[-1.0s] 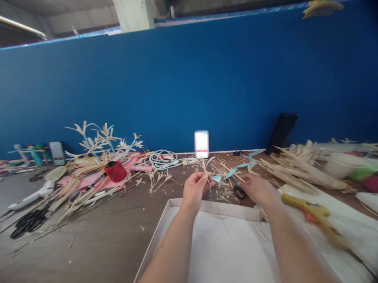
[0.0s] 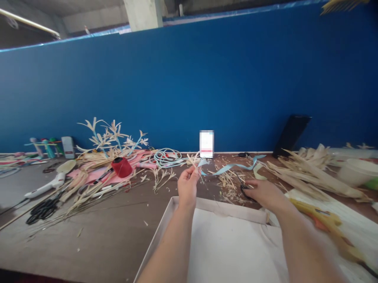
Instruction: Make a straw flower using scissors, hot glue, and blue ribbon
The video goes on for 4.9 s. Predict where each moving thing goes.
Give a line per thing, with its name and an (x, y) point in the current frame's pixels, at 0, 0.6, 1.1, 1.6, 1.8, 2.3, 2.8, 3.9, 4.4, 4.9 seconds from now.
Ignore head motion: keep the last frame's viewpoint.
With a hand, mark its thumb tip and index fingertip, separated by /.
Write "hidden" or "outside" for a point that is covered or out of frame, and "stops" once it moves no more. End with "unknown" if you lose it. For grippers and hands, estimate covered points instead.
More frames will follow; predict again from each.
small black-handled scissors: (244, 188) (230, 184) (214, 185) (206, 187) (202, 187) (206, 186) (206, 187) (197, 187) (202, 189) hidden
right hand: (246, 190)/(243, 185) (229, 189)/(227, 177) (216, 190)/(213, 186) (212, 185)/(210, 182) (211, 186)/(209, 181) (212, 185)/(210, 179) (211, 182)/(209, 182) (214, 183)/(213, 185) (211, 184)/(212, 187) (211, 182)/(215, 190)

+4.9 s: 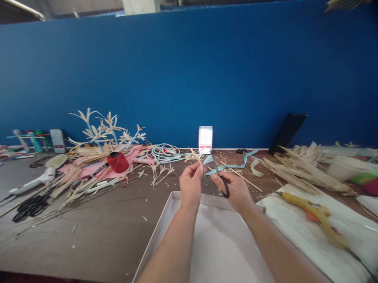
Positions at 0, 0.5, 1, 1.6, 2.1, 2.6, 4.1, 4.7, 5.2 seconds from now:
light blue ribbon strip: (223, 167) (223, 167) (223, 167) (223, 166) (223, 167) (221, 167) (222, 167) (221, 167) (213, 164)
small black-handled scissors: (221, 179) (220, 178) (221, 177) (221, 176) (221, 175) (228, 181) (234, 187) (242, 192) (262, 194)
right hand: (212, 177)/(215, 184) (212, 174)/(213, 180) (213, 175)/(220, 186) (213, 173)/(212, 177) (214, 172)/(216, 182) (221, 178)/(228, 175) (252, 183)/(250, 182) (247, 179)/(246, 181) (213, 165)/(209, 156)

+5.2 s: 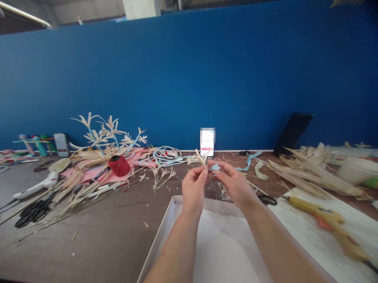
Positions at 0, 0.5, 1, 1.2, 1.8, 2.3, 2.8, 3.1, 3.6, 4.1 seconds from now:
straw flower on thin stem: (204, 164) (205, 163) (204, 165) (204, 158) (210, 164) (213, 167) stops
light blue ribbon strip: (216, 167) (221, 179) (225, 183) (226, 182) (222, 184) stops
left hand: (207, 169)/(207, 167) (208, 169)/(208, 168) (204, 164)/(204, 164) (205, 158)/(205, 159) (211, 167)/(211, 168) (212, 168)/(212, 169) (213, 168)/(211, 171) (212, 168)/(211, 171) (213, 169)/(213, 166) (213, 169)/(213, 171)
right hand: (216, 169)/(211, 160) (223, 165)/(220, 165) (219, 165)/(219, 164) (215, 162)/(215, 163) (217, 163)/(215, 167) stops

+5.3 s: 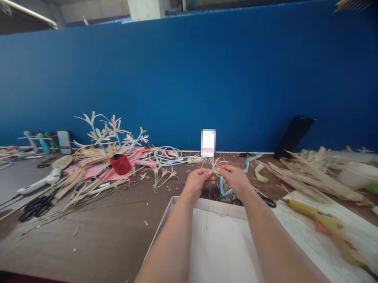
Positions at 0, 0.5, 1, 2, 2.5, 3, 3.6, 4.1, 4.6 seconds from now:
light blue ribbon strip: (222, 186) (222, 185) (222, 187) (232, 188) (231, 187) (227, 188) (226, 190) (225, 189) (228, 183)
yellow hot glue gun: (325, 219) (325, 219) (325, 219) (322, 220) (311, 208) (276, 193) (263, 175) (232, 171) (237, 161)
right hand: (217, 168)/(216, 169) (218, 166)/(217, 164) (230, 161)/(228, 158) (327, 232)/(343, 243) (317, 224)/(315, 228) (277, 206)/(279, 215) (252, 182)/(253, 181) (224, 180)/(224, 178) (226, 168)/(231, 168)

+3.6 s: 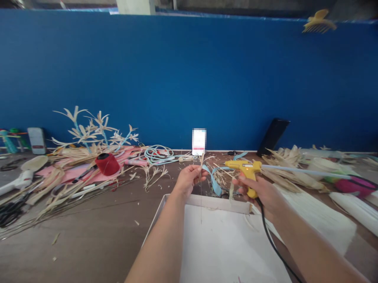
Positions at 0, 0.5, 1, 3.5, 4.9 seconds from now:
straw flower on thin stem: (201, 166) (202, 166) (202, 166) (199, 175) (199, 175)
light blue ribbon strip: (216, 185) (215, 184) (218, 178) (216, 182) (226, 167)
yellow hot glue gun: (248, 170) (221, 167) (225, 158) (223, 173) (219, 175)
left hand: (202, 167)/(203, 169) (203, 168)/(203, 169) (203, 168)/(203, 169) (198, 180)/(196, 180) (199, 180)/(198, 181)
right hand: (239, 177)/(239, 175) (214, 176)/(214, 174) (216, 165)/(220, 165) (222, 183)/(225, 190) (219, 185)/(223, 192)

